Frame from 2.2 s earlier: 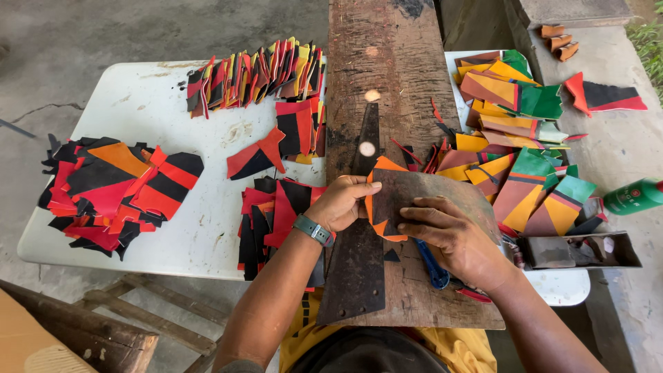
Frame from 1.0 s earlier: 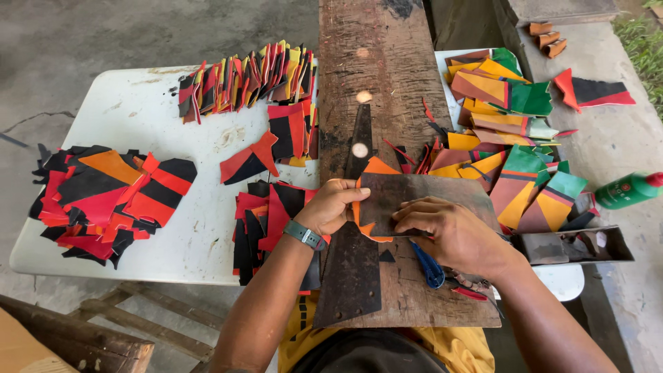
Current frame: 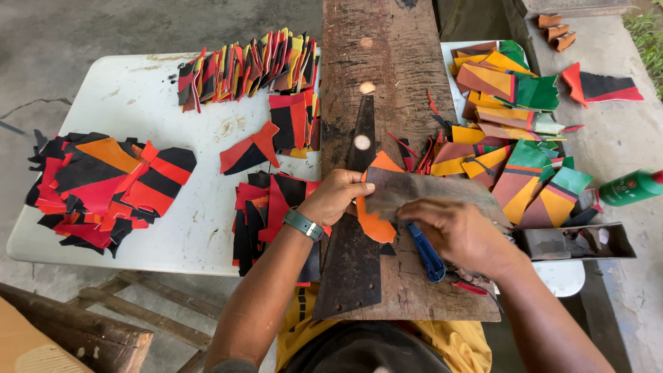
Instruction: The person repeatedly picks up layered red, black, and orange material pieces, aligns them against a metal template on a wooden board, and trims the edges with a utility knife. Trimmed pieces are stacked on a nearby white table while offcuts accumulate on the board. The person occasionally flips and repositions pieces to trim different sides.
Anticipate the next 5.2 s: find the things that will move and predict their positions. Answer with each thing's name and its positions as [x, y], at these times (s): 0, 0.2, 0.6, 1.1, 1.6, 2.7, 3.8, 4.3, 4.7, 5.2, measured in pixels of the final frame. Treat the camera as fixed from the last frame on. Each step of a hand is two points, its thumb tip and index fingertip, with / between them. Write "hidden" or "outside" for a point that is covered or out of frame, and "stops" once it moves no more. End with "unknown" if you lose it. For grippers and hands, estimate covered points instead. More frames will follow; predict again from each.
dark rectangular template sheet: [435, 195] [442, 191] [445, 185] [430, 190] [443, 187] [440, 184] [468, 165] [455, 168] [469, 179] [453, 183]
orange and black leather piece: [376, 207] [380, 209] [382, 206] [390, 209] [391, 207] [389, 205] [352, 190] [264, 221] [275, 219] [275, 219]
red and black pointed leather piece: [251, 150] [251, 150] [251, 150] [251, 150] [251, 150] [251, 150] [251, 150] [251, 150] [265, 150] [226, 144]
left hand: [373, 185]/[376, 190] [374, 187]/[377, 194] [376, 186]/[379, 193] [377, 189]/[380, 194] [377, 187]/[379, 192] [375, 188]/[379, 192] [351, 179]/[344, 180] [277, 215]/[243, 190] [260, 167]/[237, 140] [218, 142]/[208, 132]
right hand: [418, 230]/[405, 217] [420, 213]/[409, 200] [425, 213]/[412, 205] [427, 208]/[412, 194] [428, 209]/[414, 199] [416, 208]/[399, 194] [457, 193]/[460, 179] [457, 190]/[465, 173] [463, 201]/[472, 178] [458, 203]/[465, 187]

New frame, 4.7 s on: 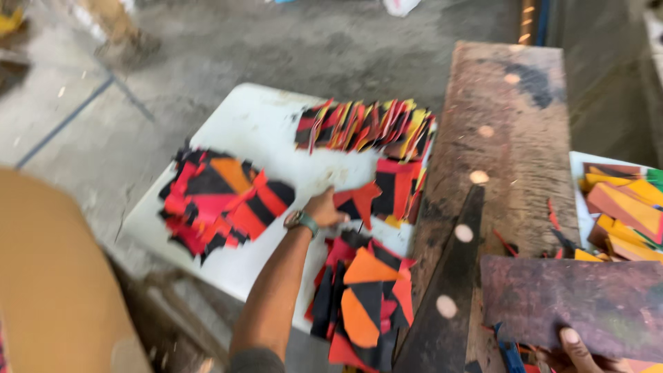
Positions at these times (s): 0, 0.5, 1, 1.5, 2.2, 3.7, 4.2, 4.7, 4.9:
dark rectangular template sheet: [578, 308] [553, 304] [563, 311] [580, 305] [545, 287] [538, 294] [553, 296] [540, 290] [553, 289]
red and black pointed leather piece: [356, 202] [331, 193] [342, 201] [423, 247] [459, 286] [453, 284] [459, 301] [452, 293] [459, 299]
left hand: [347, 216]/[333, 185] [324, 189]/[319, 177] [332, 191]/[324, 163] [410, 217]/[418, 216] [464, 253]/[480, 252] [469, 259]/[463, 269] [467, 267]/[478, 269] [466, 261]/[474, 263] [467, 264]/[473, 269]
right hand: [566, 332]/[581, 308] [557, 330]/[568, 313] [573, 340]/[579, 327] [577, 342]/[581, 331] [533, 314]/[537, 300] [518, 332]/[531, 316] [538, 334]/[573, 309] [536, 342]/[561, 316] [545, 331]/[575, 307]

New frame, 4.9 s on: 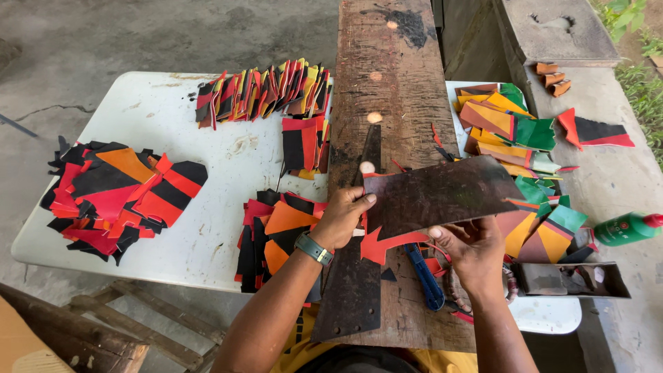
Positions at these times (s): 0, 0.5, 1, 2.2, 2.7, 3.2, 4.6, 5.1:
dark rectangular template sheet: [439, 197] [429, 192] [431, 206] [434, 211] [435, 207] [410, 192] [419, 198] [438, 190]
red and black pointed leather piece: [376, 230] [367, 223] [372, 229] [375, 234] [374, 233] [346, 226] [359, 234] [396, 203]
dark handsaw blade: [352, 265] [352, 265] [352, 265] [352, 265] [352, 265] [352, 265] [448, 267] [552, 272]
blue utility knife: [425, 277] [425, 277] [425, 277] [425, 277] [425, 277] [417, 250] [539, 316] outside
left hand: [375, 197]/[382, 201] [368, 193]/[378, 188] [376, 202]/[375, 213] [379, 208]/[381, 179] [376, 208]/[378, 182] [346, 200]/[344, 173] [356, 208]/[356, 179] [402, 179]/[404, 155]
right hand: [435, 231]/[455, 206] [433, 234]/[446, 214] [435, 239]/[439, 229] [436, 244]/[443, 232] [435, 242]/[445, 226] [422, 268]/[432, 241] [512, 327]/[511, 311] [592, 369]/[595, 358]

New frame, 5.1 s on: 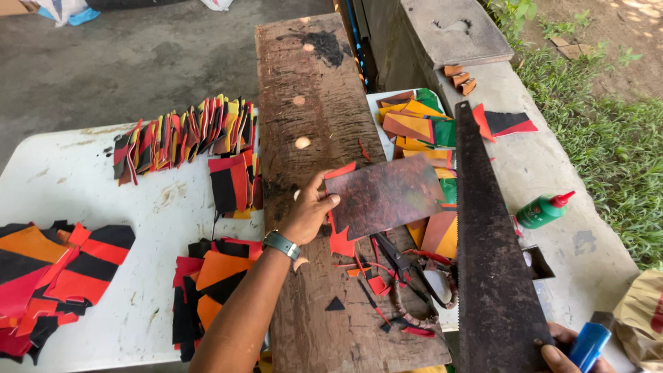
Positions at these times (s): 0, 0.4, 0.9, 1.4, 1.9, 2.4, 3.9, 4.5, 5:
dark rectangular template sheet: [384, 197] [360, 191] [377, 199] stops
red and black pointed leather piece: [339, 223] [322, 164] [337, 163] [303, 219] [313, 225] [312, 224] [358, 216] [337, 242] [337, 242]
dark handsaw blade: [492, 259] [490, 241] [487, 239] [469, 222] [414, 238] [404, 244] [467, 223] [324, 266] [306, 264]
blue utility knife: [588, 345] [589, 329] [588, 326] [564, 315] [514, 309] [502, 302] [580, 318] [401, 328] [386, 338]
left hand: [339, 198]/[337, 173] [312, 159]/[317, 163] [337, 160]/[333, 159] [294, 196]/[287, 182] [304, 205]/[298, 190] [299, 199]/[295, 190] [347, 190]/[343, 183] [300, 203]/[288, 179] [313, 236]/[307, 205]
right hand: [548, 341]/[549, 329] [530, 317]/[528, 310] [529, 313]/[529, 305] [519, 316]/[513, 302] [490, 326]/[478, 306] [479, 316]/[473, 299] [497, 272]/[500, 261] [389, 323]/[389, 310] [367, 330]/[367, 316]

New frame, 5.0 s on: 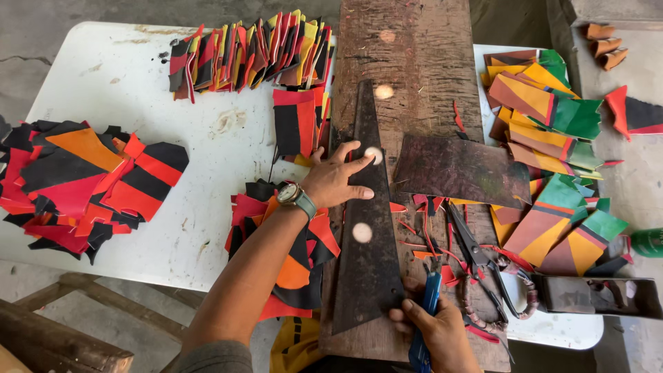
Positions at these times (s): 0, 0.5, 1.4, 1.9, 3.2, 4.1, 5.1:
blue utility knife: [426, 316] [452, 305] [427, 251] [425, 249] [430, 250] [430, 249] [457, 295]
left hand: [370, 196]/[369, 159] [370, 198]/[371, 162] [382, 221]/[378, 161] [385, 223]/[381, 165] [386, 220]/[384, 167] [385, 217]/[384, 159] [373, 196]/[361, 145]
right hand: [408, 303]/[408, 289] [436, 307]/[432, 291] [406, 202]/[422, 212] [400, 197]/[416, 203] [402, 208]/[420, 214] [403, 204]/[419, 210] [433, 259]/[435, 264]

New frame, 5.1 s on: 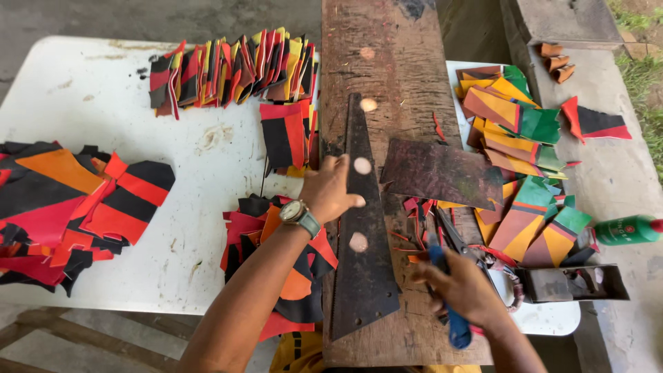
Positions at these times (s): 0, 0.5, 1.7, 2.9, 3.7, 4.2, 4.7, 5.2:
dark rectangular template sheet: [443, 174] [443, 174] [434, 148] [395, 181] [385, 193] [386, 189] [389, 180] [406, 174]
red and black pointed leather piece: hidden [332, 168] [313, 162] [332, 200] [330, 210] [326, 202] [283, 171] [322, 190]
blue utility knife: [448, 295] [424, 286] [415, 264] stops
left hand: [360, 206]/[345, 156] [335, 171]/[331, 156] [297, 133]/[301, 134] [330, 162]/[336, 155] [331, 163]/[338, 164] [330, 168]/[333, 166] [268, 142]/[269, 142] [312, 168]/[315, 162]
right hand: [422, 262]/[423, 267] [394, 262]/[399, 253] [436, 201]/[448, 139] [400, 220]/[395, 178] [397, 232]/[392, 186] [390, 222]/[390, 194] [410, 201]/[406, 186] [419, 234]/[415, 219]

